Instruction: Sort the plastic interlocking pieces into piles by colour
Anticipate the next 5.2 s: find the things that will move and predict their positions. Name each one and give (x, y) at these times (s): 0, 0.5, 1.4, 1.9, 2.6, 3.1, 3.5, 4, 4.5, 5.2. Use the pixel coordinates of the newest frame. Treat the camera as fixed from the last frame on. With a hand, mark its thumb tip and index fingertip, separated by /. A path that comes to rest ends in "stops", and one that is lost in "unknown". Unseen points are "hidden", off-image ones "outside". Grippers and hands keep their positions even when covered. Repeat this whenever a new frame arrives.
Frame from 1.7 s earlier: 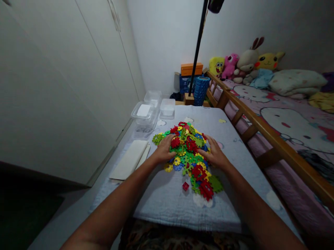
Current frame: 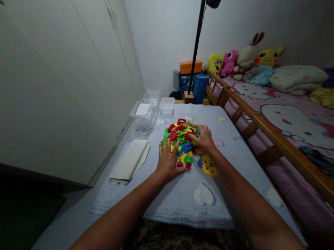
heap of colourful interlocking pieces: (183, 140) (185, 141) (182, 135) (185, 131) (181, 134) (182, 134) (182, 138) (184, 144) (177, 148) (185, 150)
left hand: (186, 169)/(178, 142) (180, 169)/(168, 141) (183, 155)/(174, 135) (191, 139)/(183, 122) (177, 128)/(172, 119) (169, 131)/(161, 126) (174, 132)/(172, 128) (170, 133)/(170, 132) (165, 131)/(164, 128) (170, 135)/(169, 131)
right hand: (189, 135)/(193, 127) (193, 165)/(200, 149) (181, 147)/(182, 138) (190, 124)/(188, 123) (185, 118)/(186, 121) (189, 116)/(188, 119) (182, 125)/(182, 124) (184, 122)/(187, 126) (170, 124)/(171, 119) (198, 130)/(196, 126)

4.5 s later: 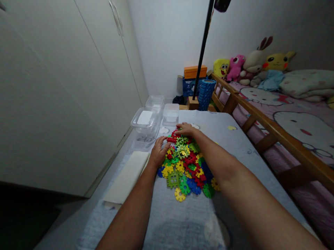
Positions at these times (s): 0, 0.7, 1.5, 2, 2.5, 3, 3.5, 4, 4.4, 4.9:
heap of colourful interlocking pieces: (183, 163) (192, 167) stops
olive green square piece: hidden hidden hidden hidden hidden (207, 144) (216, 130) (218, 124) stops
left hand: (169, 143)/(168, 138) (175, 148)/(174, 142) (180, 149)/(177, 141) (175, 145)/(174, 141) (177, 140)/(176, 138) stops
right hand: (174, 133)/(176, 127) (206, 142)/(204, 136) (201, 148)/(197, 143) (195, 141)/(191, 138) (200, 148)/(200, 145) (205, 145)/(205, 145) (219, 134)/(218, 134) (219, 129)/(217, 126) (219, 130)/(217, 126) (199, 138)/(197, 135)

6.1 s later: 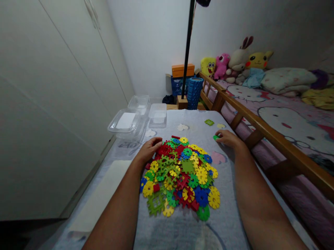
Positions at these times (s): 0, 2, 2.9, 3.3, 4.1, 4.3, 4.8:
small red rod: (176, 137) (176, 137) (175, 137) (184, 128) (190, 127) stops
left hand: (163, 143)/(163, 141) (164, 143)/(164, 141) (165, 143)/(164, 141) (165, 143)/(164, 141) (165, 143)/(164, 141) (165, 143)/(164, 141) (158, 137)/(163, 141)

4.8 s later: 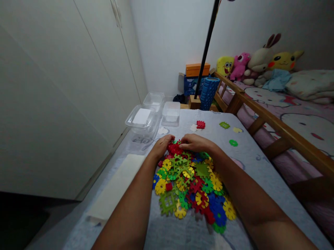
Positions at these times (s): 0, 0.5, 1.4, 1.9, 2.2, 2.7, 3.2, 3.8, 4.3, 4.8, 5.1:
red square frame piece: (175, 148) (181, 139) (208, 123) (208, 126) (204, 125) stops
olive green triangular piece: hidden hidden hidden hidden (182, 144) (182, 144) (190, 129) (234, 130) (228, 127) stops
left hand: (172, 136)/(175, 140) (174, 140)/(176, 140) (178, 147)/(177, 146) (177, 147)/(176, 146) (176, 149)/(175, 148) (178, 146)/(174, 144) (178, 145)/(175, 144) stops
right hand: (180, 148)/(184, 151) (184, 138)/(188, 139) (208, 124)/(211, 126) (213, 130)/(210, 129) (208, 131)/(205, 127) (188, 140)/(185, 138) (195, 133)/(196, 133) (237, 131)/(235, 130) (233, 133)/(229, 131) (206, 134)/(203, 131) (200, 135)/(199, 130)

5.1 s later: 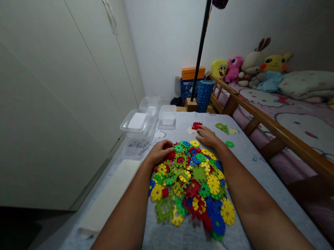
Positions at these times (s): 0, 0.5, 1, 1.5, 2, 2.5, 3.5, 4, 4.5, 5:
yellow snowflake disc: (195, 144) (195, 144) (196, 146) (229, 154) (241, 165) (242, 167) (246, 170) stops
blue snowflake disc: hidden hidden hidden hidden (218, 163) (218, 163) (263, 195) (265, 199) (269, 203) (272, 209)
left hand: (175, 150)/(173, 148) (175, 150)/(173, 147) (175, 150)/(173, 148) (173, 149)/(171, 146) (174, 148)/(171, 145) (171, 153)/(166, 148) (168, 167)/(165, 157) (168, 167)/(165, 157) stops
right hand: (197, 137)/(195, 133) (196, 145)/(194, 145) (198, 147)/(200, 146) (229, 152)/(228, 152) (239, 168)/(237, 162) (224, 166)/(221, 160) (255, 183)/(252, 181) (239, 176)/(235, 169) (238, 183)/(234, 177) (202, 164)/(203, 154)

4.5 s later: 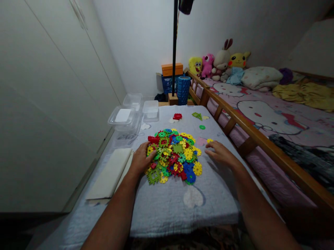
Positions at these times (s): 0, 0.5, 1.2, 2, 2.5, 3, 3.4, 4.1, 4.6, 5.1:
green snowflake disc: hidden hidden hidden (189, 141) (202, 130) (206, 128) stops
yellow snowflake disc: hidden hidden hidden hidden hidden hidden hidden hidden (185, 148) (211, 138)
left hand: (155, 150)/(152, 142) (155, 150)/(151, 141) (154, 149)/(151, 140) (186, 195)/(187, 162) (179, 171)/(177, 155) (172, 163)/(168, 150) (169, 158)/(166, 150) (149, 145)/(149, 145) (150, 147)/(150, 146) (151, 148)/(151, 145)
right hand: (205, 151)/(204, 149) (181, 143)/(182, 137) (181, 138)/(180, 134) (191, 142)/(190, 139) (203, 130)/(205, 130) (210, 128)/(210, 128) (189, 148)/(190, 140) (183, 146)/(182, 138) (185, 147)/(184, 143) (213, 136)/(211, 134)

